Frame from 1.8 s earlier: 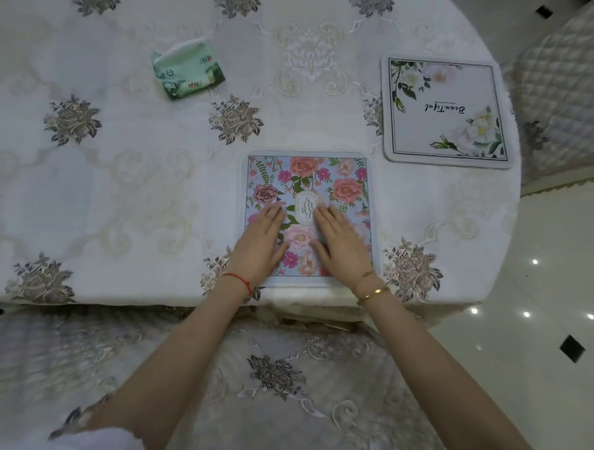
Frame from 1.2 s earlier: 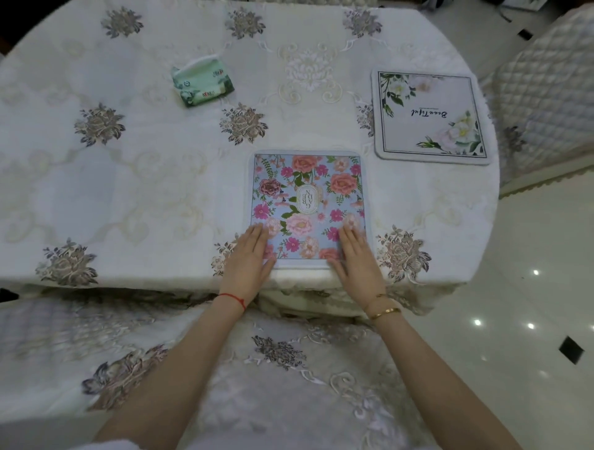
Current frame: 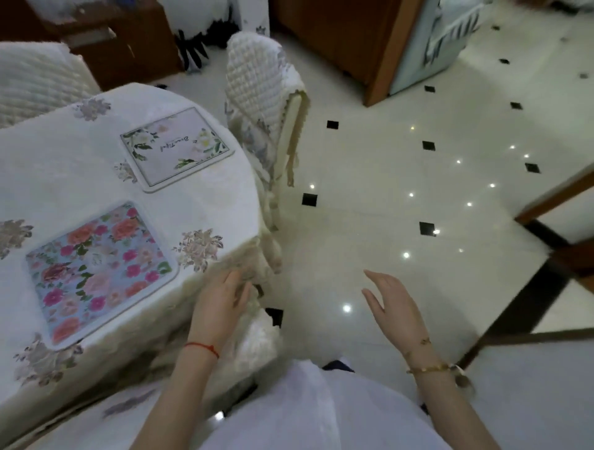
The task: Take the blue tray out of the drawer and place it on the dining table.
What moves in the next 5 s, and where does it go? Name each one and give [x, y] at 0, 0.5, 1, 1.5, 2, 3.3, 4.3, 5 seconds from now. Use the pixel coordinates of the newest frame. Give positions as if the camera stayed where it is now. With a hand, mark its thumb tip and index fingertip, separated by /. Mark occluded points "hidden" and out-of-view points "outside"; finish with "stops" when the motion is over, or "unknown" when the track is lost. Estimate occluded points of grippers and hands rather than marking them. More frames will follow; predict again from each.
left hand: [248, 287]/[247, 273] [357, 227]/[354, 214] [366, 108]/[363, 102] [331, 52]/[327, 51] [263, 17]/[259, 17] outside outside [72, 30]/[73, 32]
right hand: [366, 292]/[367, 274] [460, 253]/[459, 240] [447, 118]/[448, 112] [392, 56]/[391, 54] [304, 1]/[300, 1] outside outside [100, 18]/[102, 19]

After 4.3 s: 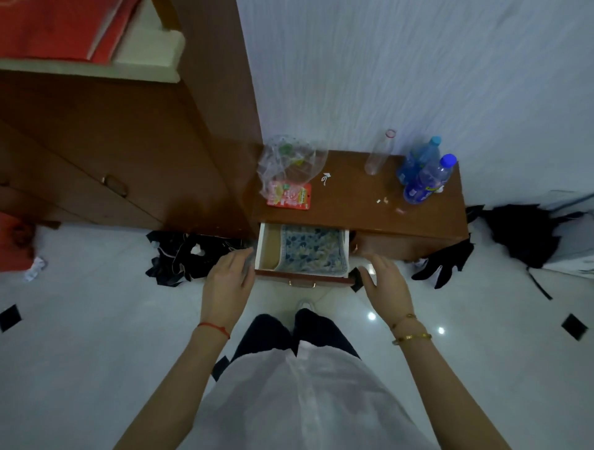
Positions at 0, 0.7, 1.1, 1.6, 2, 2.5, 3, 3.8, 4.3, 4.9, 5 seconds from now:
blue floral tray: [312, 250] [312, 250] [312, 252] [310, 250] [311, 261] [343, 238] [430, 309] outside outside hidden hidden
left hand: [250, 266]/[251, 252] [282, 243]/[282, 240] [284, 261]/[277, 261] [282, 257]/[280, 256] [277, 262]/[271, 256] [288, 234]/[292, 220] [371, 266]/[387, 254] outside outside unknown
right hand: [362, 269]/[363, 257] [339, 245]/[342, 240] [337, 254]/[341, 246] [343, 257]/[343, 248] [356, 278]/[356, 269] [394, 293]/[399, 278] [452, 409]/[470, 402] outside outside unknown

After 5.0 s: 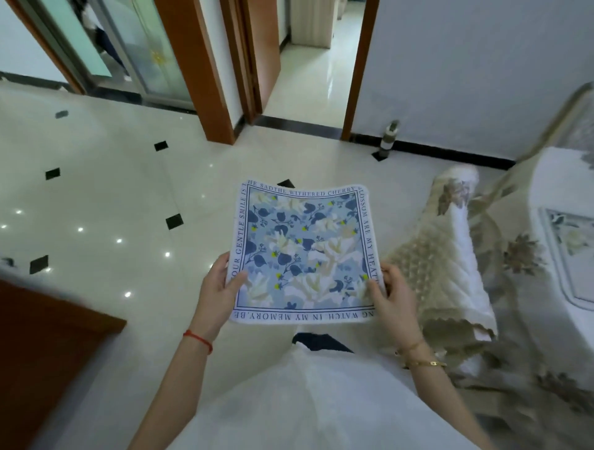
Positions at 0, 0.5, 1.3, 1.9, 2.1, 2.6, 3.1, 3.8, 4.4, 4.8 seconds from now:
blue floral tray: [303, 253] [341, 143] [467, 74] [557, 43] [593, 33] outside outside outside outside outside
left hand: [247, 271]/[246, 252] [304, 135]/[305, 126] [445, 50]/[451, 47] [535, 22]/[542, 18] [572, 11]/[579, 7] outside outside outside outside outside
right hand: [370, 280]/[370, 267] [384, 163]/[388, 155] [488, 91]/[496, 84] [577, 56]/[586, 51] outside outside outside outside outside outside

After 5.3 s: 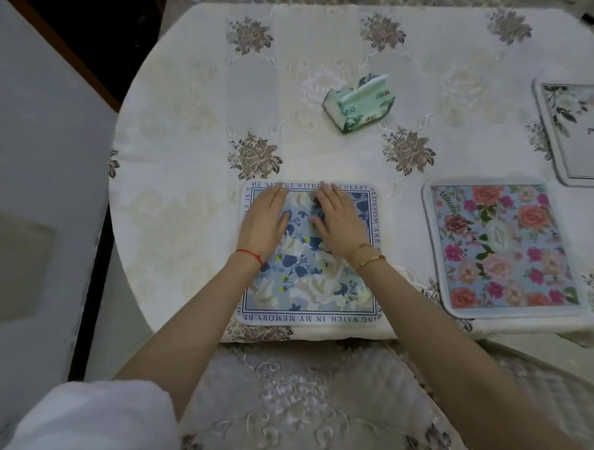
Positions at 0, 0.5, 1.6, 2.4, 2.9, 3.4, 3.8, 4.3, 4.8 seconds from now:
left hand: [285, 211]/[284, 187] [273, 212]/[261, 186] [286, 291]/[277, 257] [286, 314]/[279, 277] [261, 291]/[253, 258] [276, 261]/[267, 229] [282, 228]/[274, 197] [280, 215]/[268, 184] [290, 257]/[282, 225]
right hand: [314, 214]/[318, 193] [344, 216]/[352, 189] [316, 296]/[325, 261] [324, 308]/[332, 272] [359, 287]/[368, 254] [341, 257]/[347, 227] [320, 225]/[326, 194] [340, 216]/[352, 185] [317, 254]/[322, 225]

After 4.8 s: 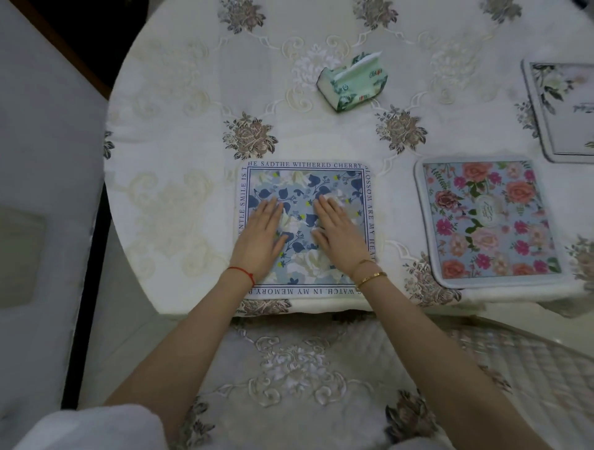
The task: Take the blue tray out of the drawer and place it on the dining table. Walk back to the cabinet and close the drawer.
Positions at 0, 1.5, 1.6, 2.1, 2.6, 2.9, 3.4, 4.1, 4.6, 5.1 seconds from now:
left hand: [287, 234]/[279, 202] [265, 312]/[259, 284] [267, 321]/[263, 294] [295, 360]/[297, 334] [343, 446]/[350, 420] outside outside outside outside outside
right hand: [313, 230]/[317, 202] [391, 309]/[395, 284] [402, 322]/[406, 297] [450, 393]/[461, 368] outside outside outside outside outside outside

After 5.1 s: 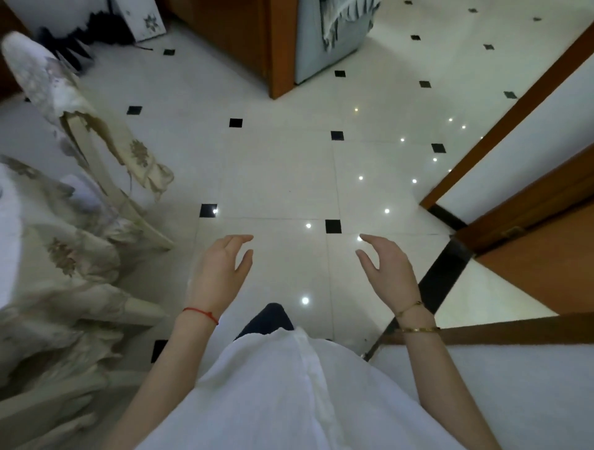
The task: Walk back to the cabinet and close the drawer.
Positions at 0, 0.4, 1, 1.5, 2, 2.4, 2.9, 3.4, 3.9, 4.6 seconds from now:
left hand: [247, 252]/[249, 238] [239, 204]/[237, 194] [194, 78]/[192, 73] [174, 14]/[170, 12] outside outside outside outside outside outside
right hand: [360, 253]/[362, 237] [339, 201]/[338, 190] [282, 75]/[281, 70] [246, 7]/[244, 4] outside outside outside outside outside outside

